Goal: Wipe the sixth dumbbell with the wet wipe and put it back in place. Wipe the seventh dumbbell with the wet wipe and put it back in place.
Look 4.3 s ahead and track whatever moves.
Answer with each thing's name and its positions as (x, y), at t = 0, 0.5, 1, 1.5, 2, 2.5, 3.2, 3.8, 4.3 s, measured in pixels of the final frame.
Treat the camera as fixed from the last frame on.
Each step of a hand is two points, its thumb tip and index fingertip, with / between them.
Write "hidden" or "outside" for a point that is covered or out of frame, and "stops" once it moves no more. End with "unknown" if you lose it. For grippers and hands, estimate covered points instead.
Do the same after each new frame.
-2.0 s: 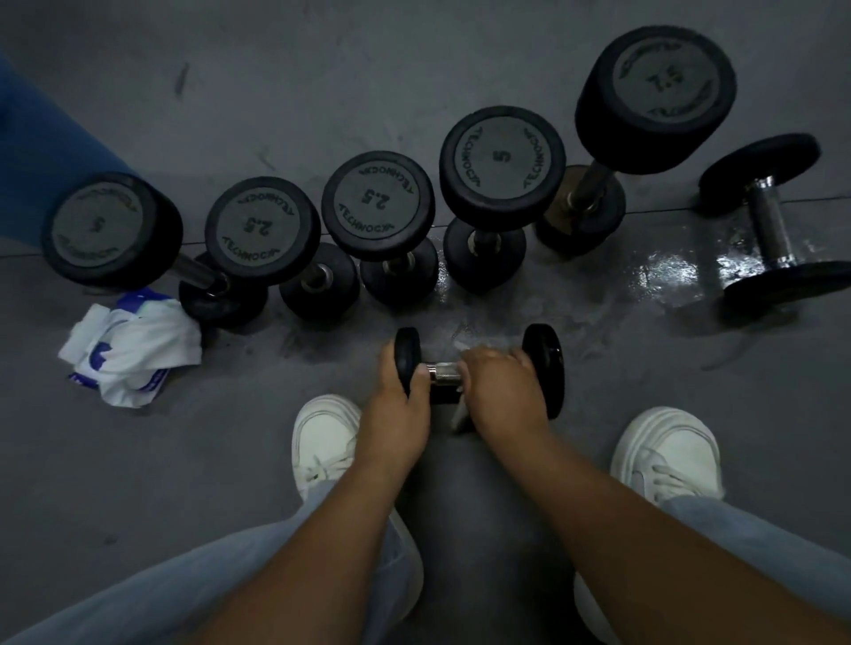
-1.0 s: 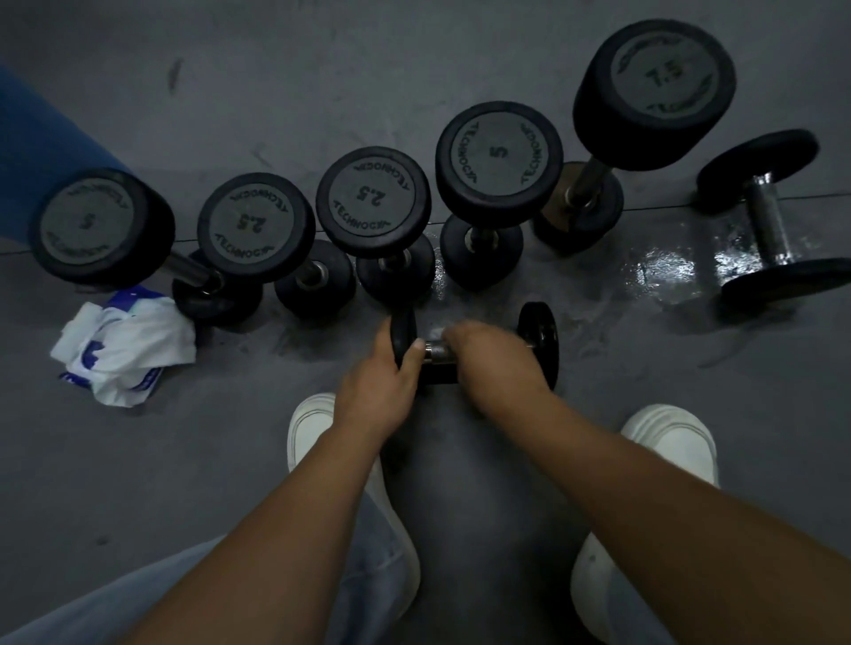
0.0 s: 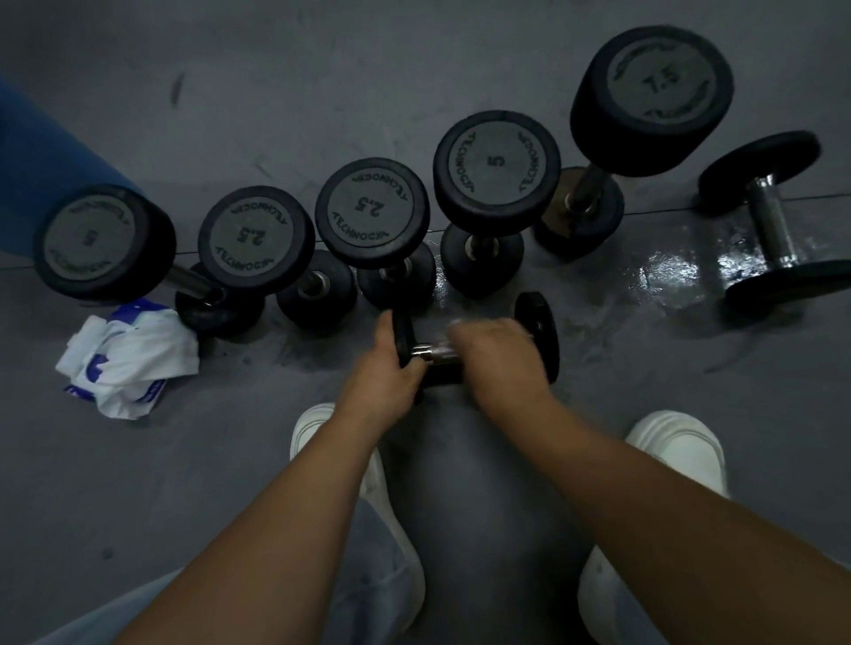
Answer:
black 2.5 dumbbell with chrome handle: (472, 348) (472, 385) (477, 389) (491, 364) (502, 403) (728, 242) (726, 198) (719, 207) (719, 207)
black 2.5 dumbbell with chrome handle: (771, 222) (771, 222) (771, 222) (771, 222) (771, 222) (771, 222) (771, 222) (780, 227) (714, 322)
left hand: (420, 359)/(392, 310) (412, 376)/(375, 367) (447, 410)/(416, 387) (512, 380)/(520, 266) (549, 475)/(557, 343) outside (809, 229)/(846, 110) (810, 269)/(825, 256) (671, 363)/(687, 357)
right hand: (462, 353)/(456, 351) (477, 367)/(463, 362) (448, 408)/(436, 406) (607, 336)/(592, 316) (620, 409)/(591, 327) outside outside outside (771, 310)/(723, 274)

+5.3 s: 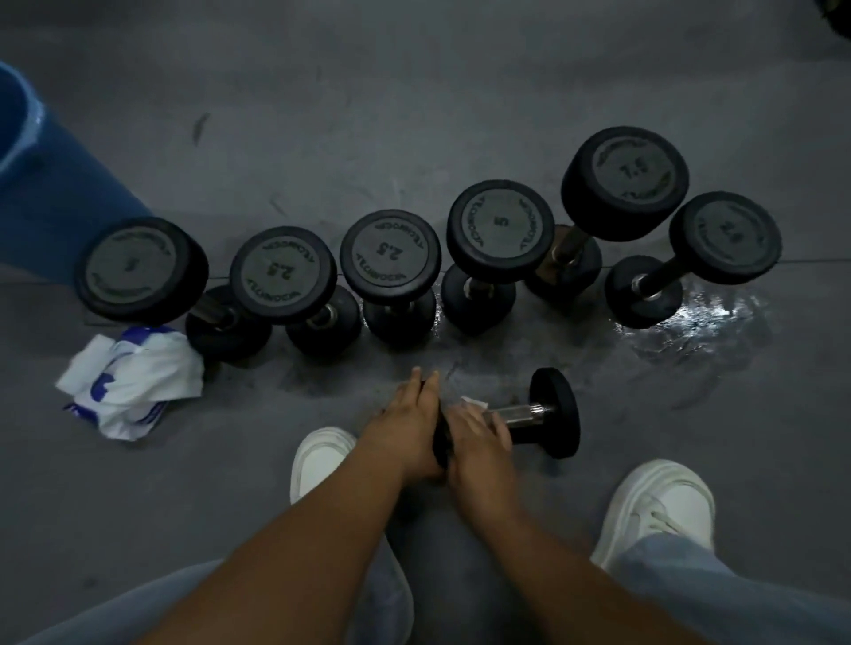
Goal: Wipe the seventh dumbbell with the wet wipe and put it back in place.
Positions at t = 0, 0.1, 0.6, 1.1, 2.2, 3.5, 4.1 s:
white wet wipe: (473, 404) (446, 406) (457, 383) (454, 388) (453, 426) (454, 419) (454, 410)
left hand: (446, 467)/(434, 365) (442, 462)/(432, 362) (446, 448)/(432, 357) (442, 445)/(431, 354) (449, 467)/(432, 366) (456, 457)/(434, 372) (454, 456)/(432, 372)
right hand: (447, 448)/(436, 417) (450, 414)/(440, 383) (453, 437)/(439, 403) (445, 417)/(439, 414) (441, 445)/(438, 422) (437, 426)/(443, 430) (438, 412)/(438, 422)

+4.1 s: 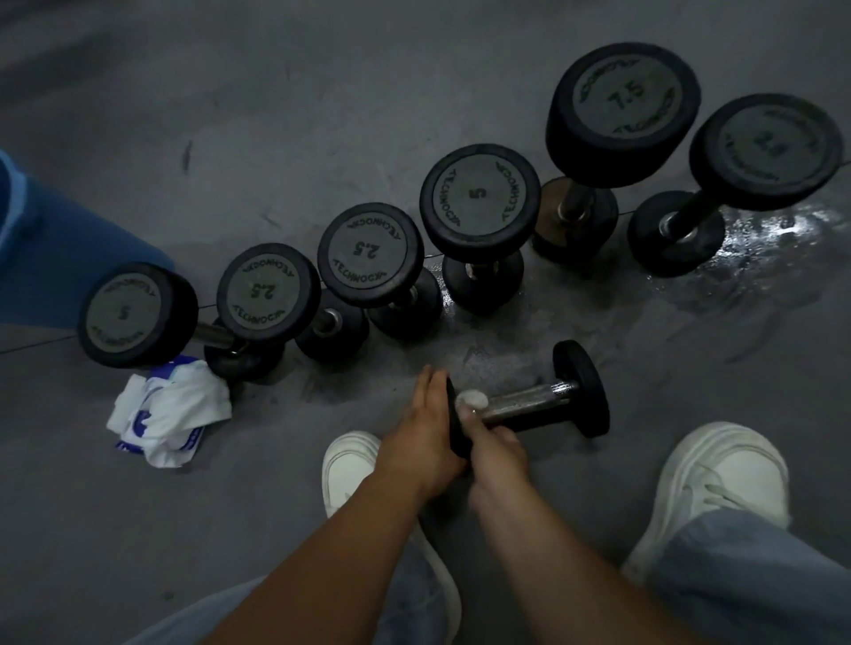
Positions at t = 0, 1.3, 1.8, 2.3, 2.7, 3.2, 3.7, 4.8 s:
black 2.5 dumbbell with chrome handle: (524, 402) (520, 394) (520, 394) (520, 393) (520, 393) (515, 385) stops
white wet wipe: (472, 402) (473, 385) (470, 381) (472, 379) (472, 390) (462, 377) (463, 378) (468, 407)
left hand: (476, 451)/(442, 366) (460, 429)/(454, 355) (459, 436)/(454, 355) (461, 433)/(455, 352) (468, 437)/(452, 350) (462, 430)/(426, 356) stops
right hand: (454, 406)/(459, 415) (455, 396)/(462, 405) (457, 390)/(466, 399) (458, 387)/(471, 396) (455, 398)/(465, 406) (452, 385)/(461, 391) (452, 376)/(456, 384) (452, 392)/(447, 395)

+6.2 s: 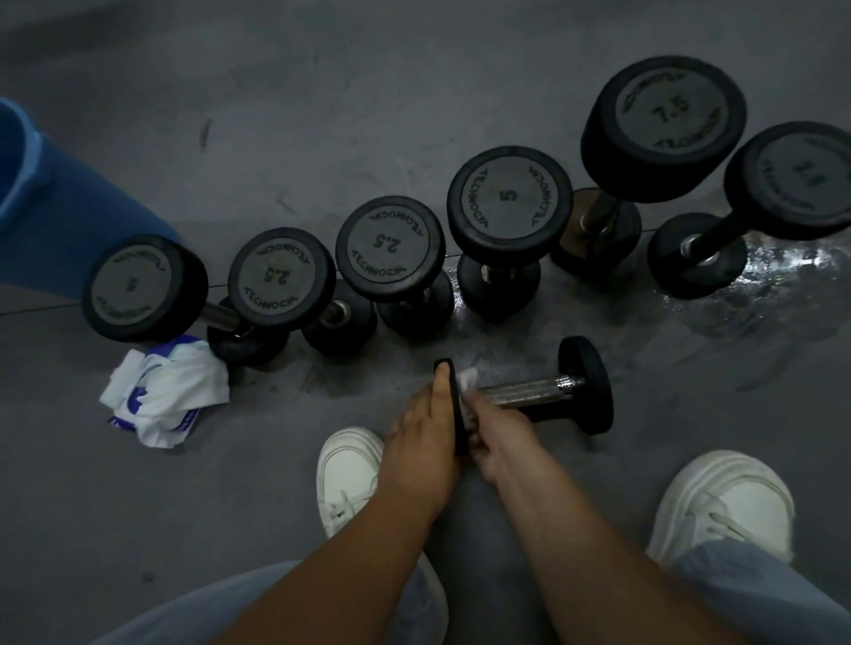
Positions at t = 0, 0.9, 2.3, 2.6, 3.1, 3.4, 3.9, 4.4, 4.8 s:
white wet wipe: (467, 391) (479, 446) (469, 394) (468, 391) (475, 393) (465, 377) (473, 400) (562, 383) (552, 371)
right hand: (459, 389)/(458, 398) (482, 445)/(479, 447) (459, 399)/(446, 406) (456, 394)/(445, 404) (476, 406)/(464, 407) (467, 386)/(465, 403) (475, 409)/(469, 411) (558, 395)/(560, 396) (554, 366)/(546, 370)

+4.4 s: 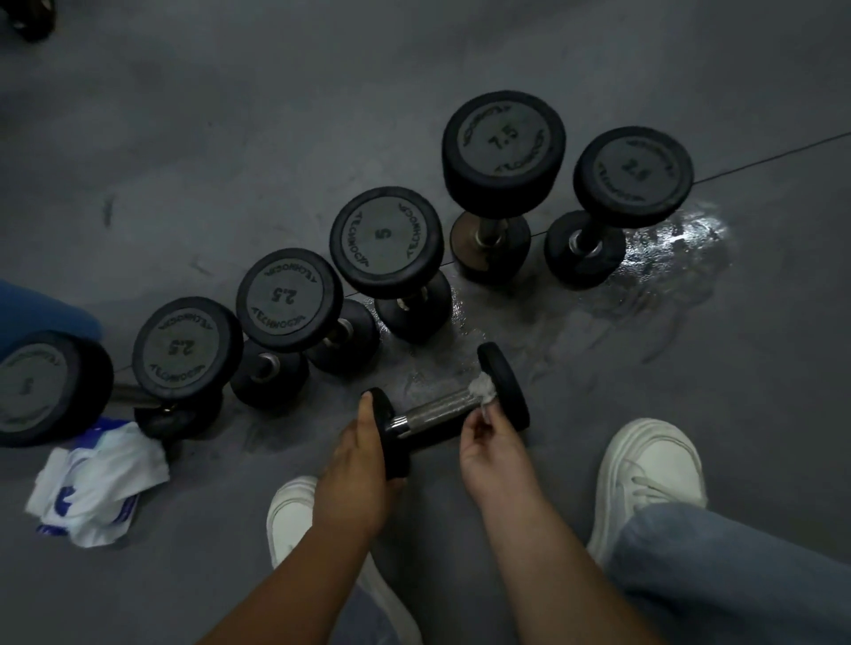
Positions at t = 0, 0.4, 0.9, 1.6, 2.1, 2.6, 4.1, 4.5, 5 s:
white wet wipe: (483, 390) (472, 380) (476, 381) (473, 416) (474, 389) (467, 372) (466, 357) (453, 363) (447, 373)
left hand: (404, 473)/(360, 390) (392, 448)/(356, 375) (389, 443)/(354, 373) (386, 446)/(353, 373) (388, 450)/(354, 371) (395, 450)/(354, 371) (393, 454)/(354, 372) stops
right hand: (481, 401)/(482, 402) (471, 375)/(468, 380) (473, 378)/(470, 382) (474, 410)/(473, 410) (470, 411)/(477, 386) (467, 367)/(458, 367) (468, 363)/(452, 364) stops

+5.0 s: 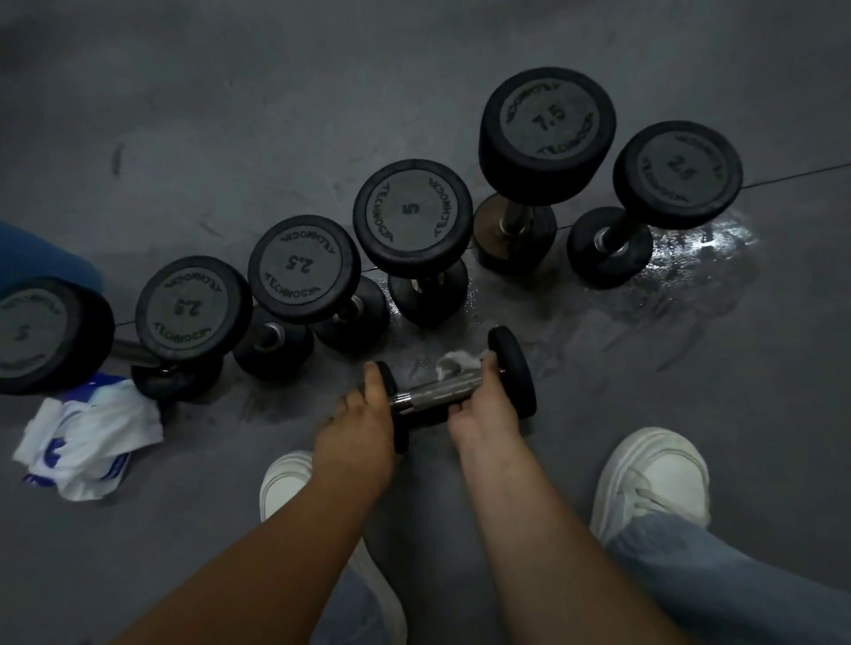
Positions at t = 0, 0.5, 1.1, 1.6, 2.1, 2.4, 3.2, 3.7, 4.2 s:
white wet wipe: (457, 363) (484, 410) (484, 388) (482, 391) (474, 413) (484, 389) (466, 427) (485, 418) (493, 400)
right hand: (484, 351)/(468, 358) (482, 410)/(485, 390) (487, 391)/(482, 388) (484, 368)/(481, 372) (471, 416)/(482, 403) (485, 387)/(487, 382) (474, 425)/(473, 419) (487, 407)/(490, 398) (497, 414)/(499, 388)

